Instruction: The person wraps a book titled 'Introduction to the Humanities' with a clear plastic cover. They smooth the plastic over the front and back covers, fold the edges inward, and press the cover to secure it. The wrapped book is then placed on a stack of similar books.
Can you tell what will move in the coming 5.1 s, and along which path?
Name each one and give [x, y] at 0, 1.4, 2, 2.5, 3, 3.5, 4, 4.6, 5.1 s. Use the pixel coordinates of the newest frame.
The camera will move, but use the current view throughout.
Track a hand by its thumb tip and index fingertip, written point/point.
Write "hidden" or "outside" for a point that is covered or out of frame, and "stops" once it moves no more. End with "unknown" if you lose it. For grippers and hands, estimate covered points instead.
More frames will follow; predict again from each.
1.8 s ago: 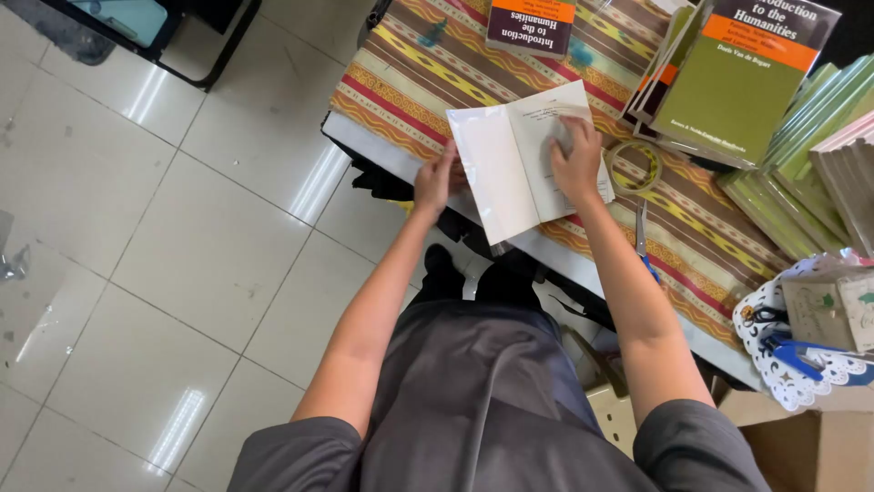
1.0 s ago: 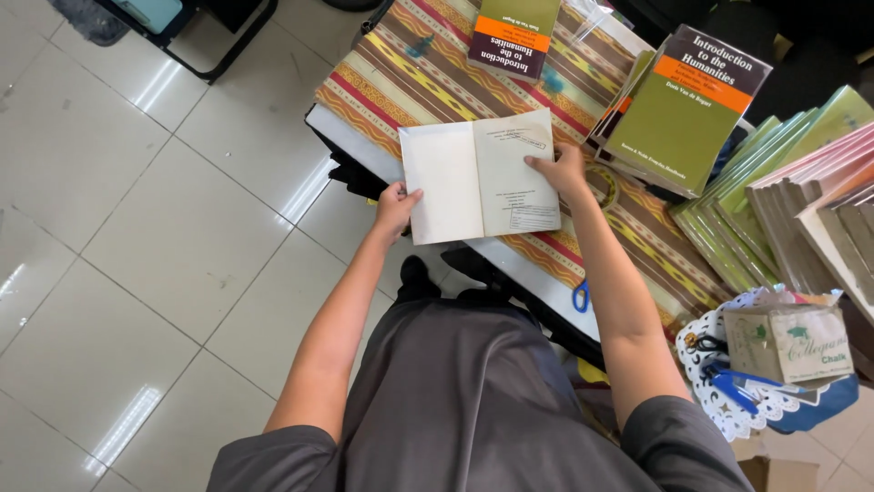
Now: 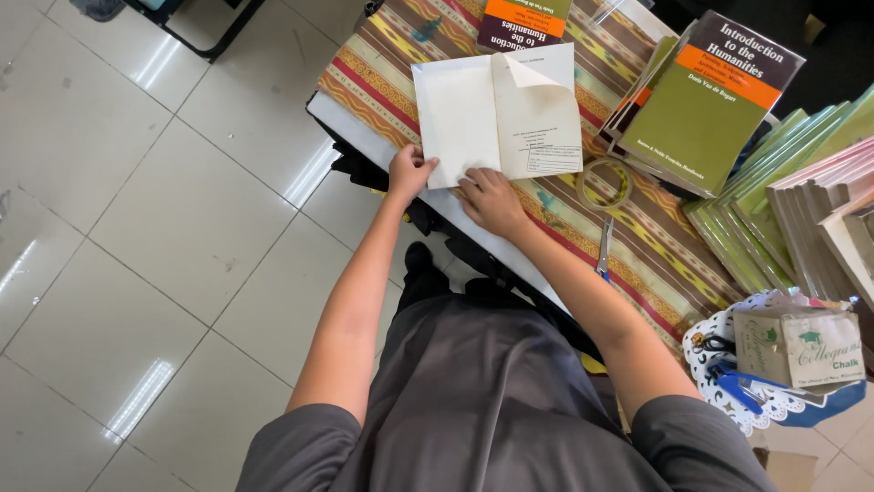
left hand: [437, 159]/[427, 156] [435, 183]/[433, 172] [434, 184]/[434, 170] [432, 180]/[430, 169] [436, 184]/[430, 173] [436, 194]/[437, 191] [436, 196]/[438, 191] [463, 186]/[470, 178] [428, 199]/[431, 196]
right hand: [460, 201]/[461, 184] [438, 197]/[441, 190] [439, 186]/[445, 186] [451, 194]/[456, 186] [446, 197]/[442, 188] [443, 198]/[445, 190] [491, 186]/[493, 179] [502, 183]/[502, 176] [494, 185]/[498, 181]

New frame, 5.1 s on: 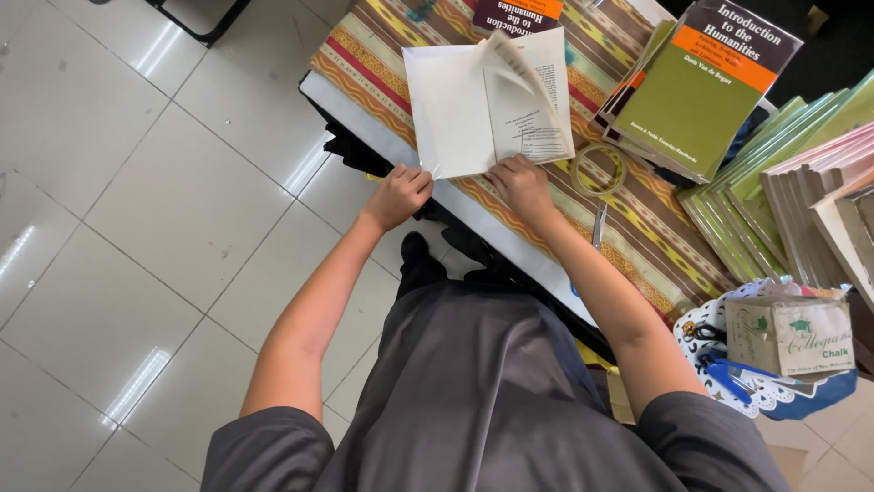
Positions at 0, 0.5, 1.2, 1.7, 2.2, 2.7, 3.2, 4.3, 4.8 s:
left hand: [421, 189]/[424, 187] [433, 186]/[437, 178] [439, 174]/[435, 175] [441, 178]/[420, 166] [445, 186]/[442, 176] [441, 185]/[442, 163] [438, 190]/[447, 179] [438, 191]/[436, 187] [438, 189]/[439, 183]
right hand: [488, 177]/[492, 172] [493, 173]/[498, 174] [491, 168]/[500, 169] [495, 170]/[510, 166] [495, 171]/[500, 164] stops

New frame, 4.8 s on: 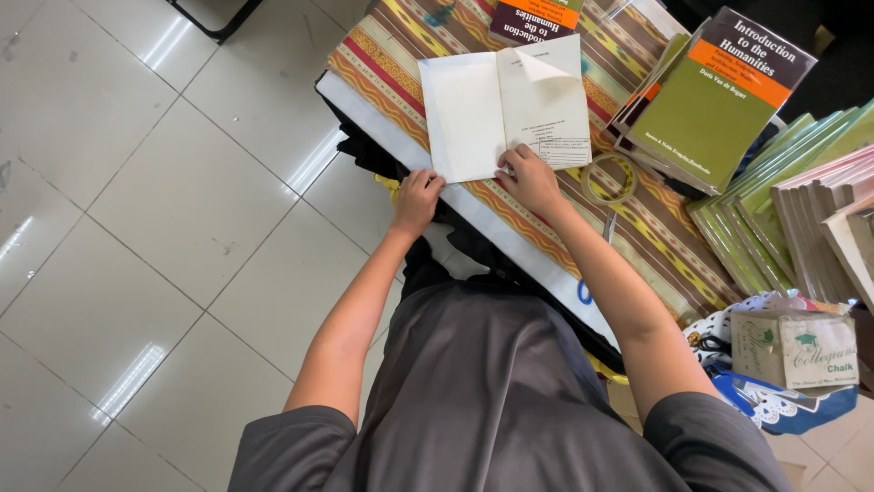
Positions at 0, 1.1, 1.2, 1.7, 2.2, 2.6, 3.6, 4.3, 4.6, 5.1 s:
green paperback book in clear plastic cover: [504, 111] [504, 111] [504, 112] [505, 110] [506, 118] [501, 121] [475, 98] [471, 92] [473, 99] [479, 100]
small piece of clear tape: hidden hidden hidden hidden hidden hidden [482, 239] [478, 202] [432, 174] hidden
left hand: [442, 187]/[443, 182] [443, 176]/[434, 179] [438, 176]/[428, 173] [443, 180]/[430, 182] [442, 186]/[431, 173] [446, 192]/[433, 189] [425, 166]/[417, 165] [419, 166]/[429, 160] [423, 171]/[433, 166] [425, 174]/[435, 167]
right hand: [497, 175]/[503, 166] [498, 174]/[506, 167] [499, 172]/[508, 166] [499, 173]/[512, 163] [502, 180]/[522, 172] [502, 183]/[519, 174] [484, 237]/[476, 230] [466, 218]/[466, 213] [437, 178]/[439, 174] [446, 165]/[452, 161]

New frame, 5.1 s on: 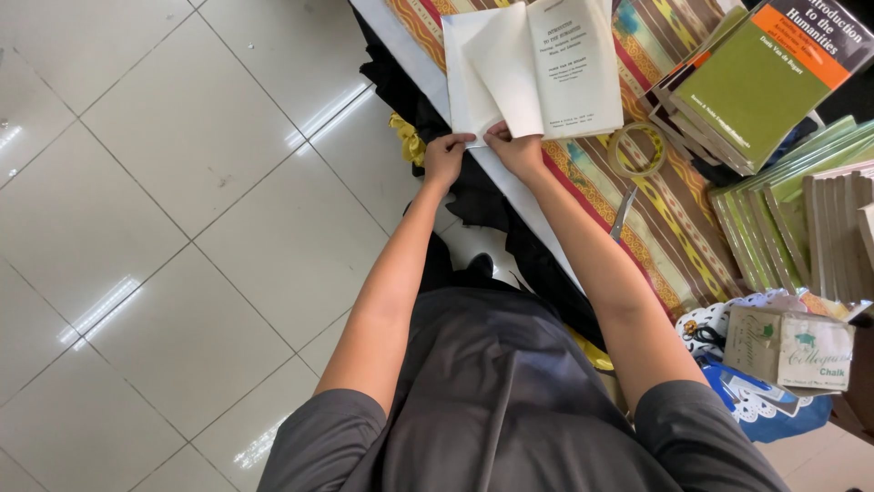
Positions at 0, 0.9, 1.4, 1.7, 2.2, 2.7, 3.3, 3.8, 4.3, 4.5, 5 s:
green paperback book in clear plastic cover: [533, 71] [528, 72] [528, 73] [526, 72] [525, 73] [528, 75] [530, 80] [536, 96] [554, 122] [562, 126] [532, 119]
left hand: [462, 143]/[472, 137] [470, 137]/[467, 138] [472, 138]/[468, 140] [471, 137]/[468, 140] [473, 140]/[468, 142] [474, 141]/[442, 142] [470, 149]/[454, 159] [470, 163]/[463, 168] [489, 153]/[487, 140] [533, 168]/[523, 155] [536, 143]/[520, 86]
right hand: [485, 137]/[492, 133] [485, 139]/[490, 130] [491, 138]/[502, 134] [490, 138]/[501, 133] [490, 140]/[510, 135] [497, 143]/[525, 142] [505, 148]/[540, 150] [592, 119]/[595, 116] [561, 134]/[575, 103] [552, 132]/[556, 114] [563, 129]/[566, 107]

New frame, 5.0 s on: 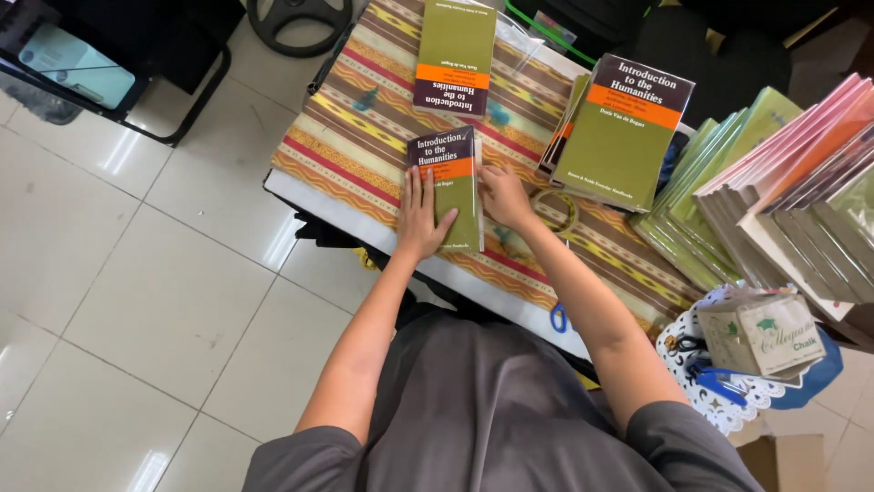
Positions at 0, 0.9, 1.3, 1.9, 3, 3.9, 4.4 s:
left hand: [456, 209]/[426, 169] [450, 192]/[407, 171] [444, 199]/[409, 172] [434, 195]/[408, 175] [452, 199]/[416, 169] [451, 198]/[417, 168] [438, 146]/[439, 144]
right hand: [476, 189]/[472, 171] [477, 162]/[485, 159] [463, 148]/[467, 134] [456, 122]/[441, 130] [465, 137]/[455, 133] [459, 146]/[457, 148] [460, 150]/[461, 149]

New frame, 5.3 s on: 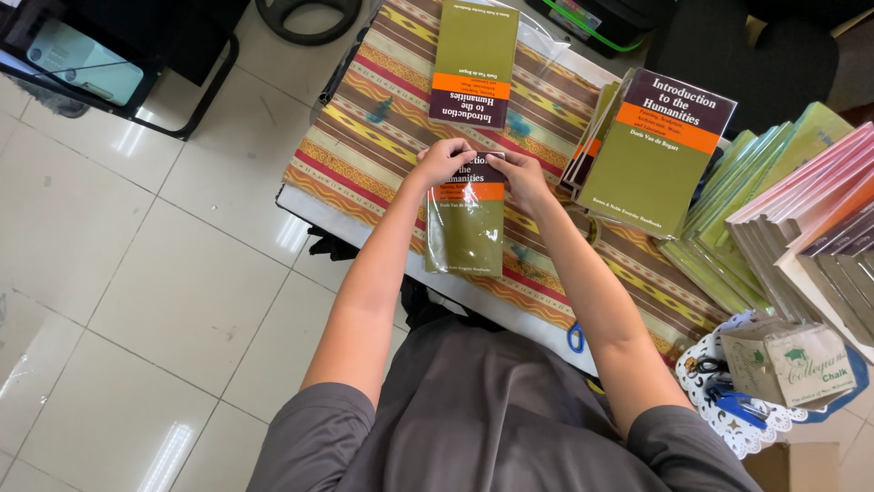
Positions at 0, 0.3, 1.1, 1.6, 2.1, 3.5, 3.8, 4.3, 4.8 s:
green paperback book in clear plastic cover: [466, 212] [467, 213] [459, 207] [460, 206] [456, 201] [460, 202] [457, 204] [453, 209] [447, 210]
left hand: [475, 153]/[471, 161] [475, 159]/[458, 161] [453, 151]/[436, 150] [433, 174]/[410, 159] [432, 181]/[412, 164] [441, 194]/[416, 164] [442, 196]/[417, 165] [435, 203]/[423, 153] [423, 196]/[416, 155]
right hand: [492, 155]/[488, 154] [493, 154]/[489, 150] [491, 156]/[491, 148] [492, 154]/[500, 121] [487, 149]/[485, 143] [473, 152]/[468, 144] [444, 159]/[444, 145] [437, 161]/[445, 151] [453, 171]/[474, 162]

